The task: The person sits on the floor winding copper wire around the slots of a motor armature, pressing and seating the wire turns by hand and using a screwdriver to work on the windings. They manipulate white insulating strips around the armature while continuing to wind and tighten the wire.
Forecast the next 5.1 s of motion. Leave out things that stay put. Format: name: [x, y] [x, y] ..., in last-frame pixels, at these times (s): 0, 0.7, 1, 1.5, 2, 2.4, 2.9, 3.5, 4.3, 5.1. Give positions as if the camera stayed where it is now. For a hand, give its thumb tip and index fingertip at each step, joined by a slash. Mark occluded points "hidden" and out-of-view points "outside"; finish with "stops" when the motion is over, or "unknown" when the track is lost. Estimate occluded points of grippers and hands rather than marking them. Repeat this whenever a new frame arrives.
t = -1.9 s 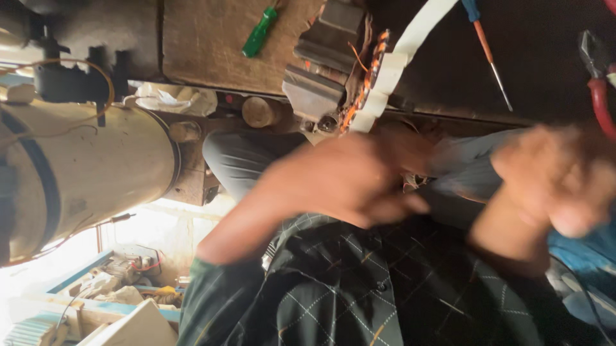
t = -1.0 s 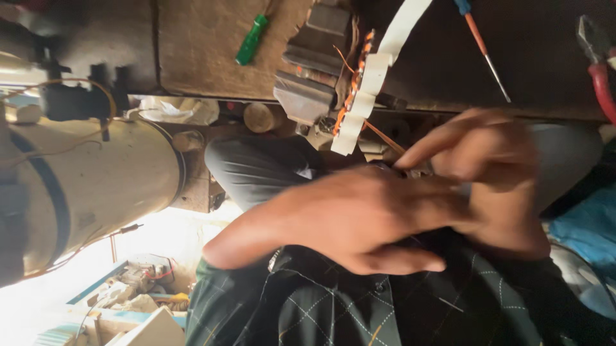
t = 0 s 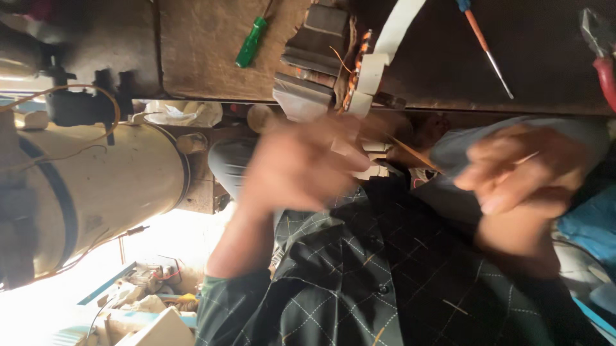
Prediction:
thin copper winding wire: [416, 155] [384, 131] [432, 109] [394, 111] [371, 141] [436, 165] [438, 151] [443, 171] [375, 119] [443, 178]
left hand: [369, 168]/[367, 157] [422, 248]/[451, 213] [328, 111]/[341, 93] [337, 110]/[337, 99] [426, 268]/[431, 240] [400, 180]/[391, 122] [360, 145]/[367, 101] [403, 193]/[430, 154] [344, 126]/[343, 122] [384, 211]/[383, 174]
right hand: [478, 172]/[454, 166] [461, 157]/[456, 140] [453, 136]/[455, 131] [417, 124]/[416, 123] [462, 190]/[439, 198] [545, 201]/[509, 196] [543, 187]/[533, 177] [543, 177]/[515, 176] [400, 150]/[395, 150] [572, 194]/[531, 195]

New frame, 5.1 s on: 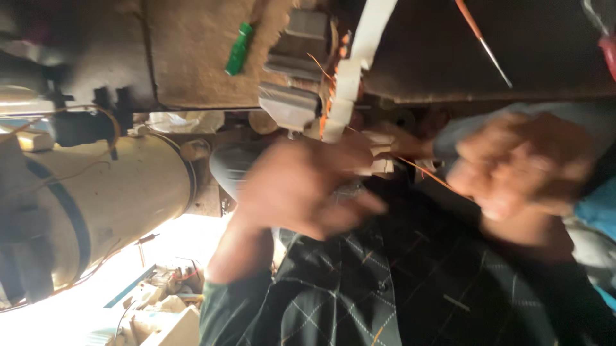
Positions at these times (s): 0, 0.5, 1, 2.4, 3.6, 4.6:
thin copper winding wire: [424, 171] [417, 161] [401, 139] [353, 116] [392, 133] [392, 107]
left hand: [370, 207]/[366, 170] [354, 176]/[363, 157] [331, 135]/[334, 114] [321, 115]/[315, 112] [291, 109]/[300, 84] [315, 108]/[321, 102]
right hand: [547, 181]/[509, 183] [500, 195]/[460, 192] [463, 179]/[446, 177] [377, 131]/[373, 124] [421, 151]/[415, 128] [415, 116]/[411, 93]

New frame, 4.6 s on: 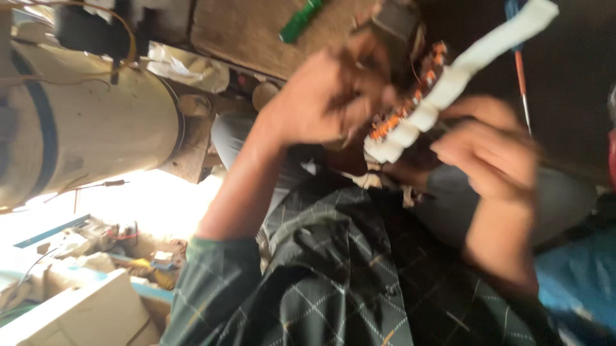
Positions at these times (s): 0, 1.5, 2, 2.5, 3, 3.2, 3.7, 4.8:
thin copper winding wire: [438, 132] [407, 164] [398, 148] [411, 151] [413, 149] [400, 129] [400, 152] [410, 149]
left hand: [368, 108]/[372, 104] [389, 202]/[403, 173] [423, 261]/[447, 237] [460, 260]/[478, 237] [453, 249]/[462, 219] [374, 116]/[375, 114] [411, 155]/[412, 137] [458, 273]/[474, 243]
right hand: [452, 147]/[455, 124] [436, 185]/[428, 177] [465, 196]/[457, 190] [467, 208]/[456, 209] [496, 205]/[486, 198] [408, 151]/[406, 146] [415, 171]/[410, 167] [485, 205]/[470, 200]

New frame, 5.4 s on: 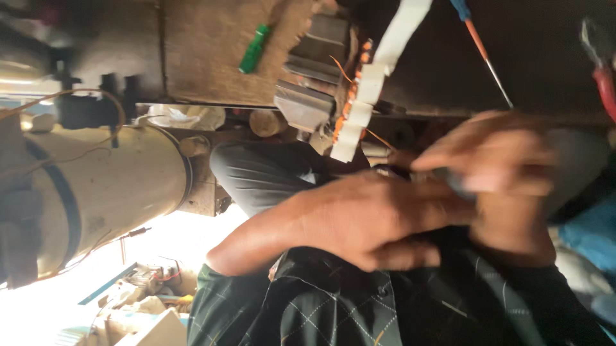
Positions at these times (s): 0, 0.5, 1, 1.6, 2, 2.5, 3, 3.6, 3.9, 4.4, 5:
thin copper winding wire: [383, 141] [442, 172] [443, 144] [457, 171] [414, 130] [382, 123] [368, 124] [386, 135] [370, 144] [384, 141] [390, 143]
left hand: [448, 276]/[486, 225] [415, 229]/[427, 198] [387, 180]/[387, 161] [426, 233]/[440, 192] [323, 117]/[328, 110] [316, 114]/[317, 109] [323, 116]/[316, 110] [321, 120]/[323, 111] [408, 248]/[430, 211] [426, 233]/[434, 190] [451, 276]/[474, 235]
right hand: [527, 203]/[497, 205] [546, 189]/[534, 184] [568, 158]/[548, 147] [551, 188]/[540, 180] [469, 145]/[460, 135] [419, 139]/[411, 134] [406, 141]/[401, 130] [424, 157]/[412, 153] [453, 183]/[442, 178] [476, 184]/[467, 174] [518, 196]/[513, 198]

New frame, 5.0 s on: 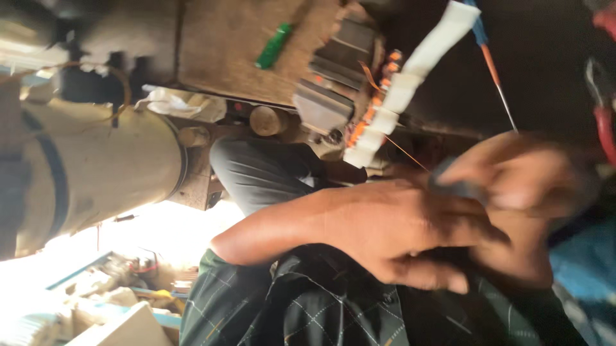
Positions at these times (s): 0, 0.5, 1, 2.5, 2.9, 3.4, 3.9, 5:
thin copper winding wire: [406, 154] [458, 179] [419, 152] [382, 130] [380, 165] [422, 165] [424, 144] [415, 136]
left hand: [471, 289]/[495, 250] [428, 226]/[415, 209] [370, 149]/[383, 136] [332, 117]/[327, 116] [424, 277]/[442, 240] [420, 187]/[428, 147] [357, 135]/[366, 117] [340, 111]/[348, 108]
right hand: [523, 218]/[517, 220] [554, 208]/[559, 205] [532, 203]/[552, 193] [412, 170]/[404, 145] [458, 192]/[448, 196] [540, 214]/[530, 209] [535, 204]/[521, 189] [473, 169]/[465, 155]

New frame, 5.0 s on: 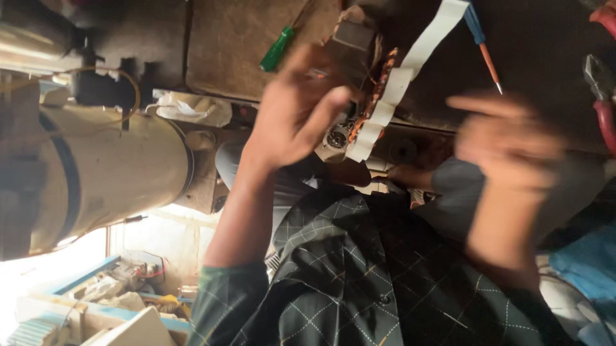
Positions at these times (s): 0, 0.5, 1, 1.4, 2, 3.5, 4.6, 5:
thin copper winding wire: [424, 131] [390, 127] [378, 129] [382, 148] [381, 149] [437, 193] [440, 176] [402, 136]
left hand: [347, 102]/[354, 101] [337, 116]/[337, 110] [344, 113]/[338, 109] [404, 200]/[421, 177] [405, 240]/[431, 218] [431, 202]/[444, 171] [370, 168]/[387, 147] [337, 115]/[347, 103]
right hand: [484, 162]/[475, 148] [405, 150]/[403, 145] [394, 151]/[389, 148] [449, 185]/[434, 181] [458, 195]/[450, 196] [504, 198]/[483, 202] [504, 217]/[478, 216] [436, 155]/[433, 157]

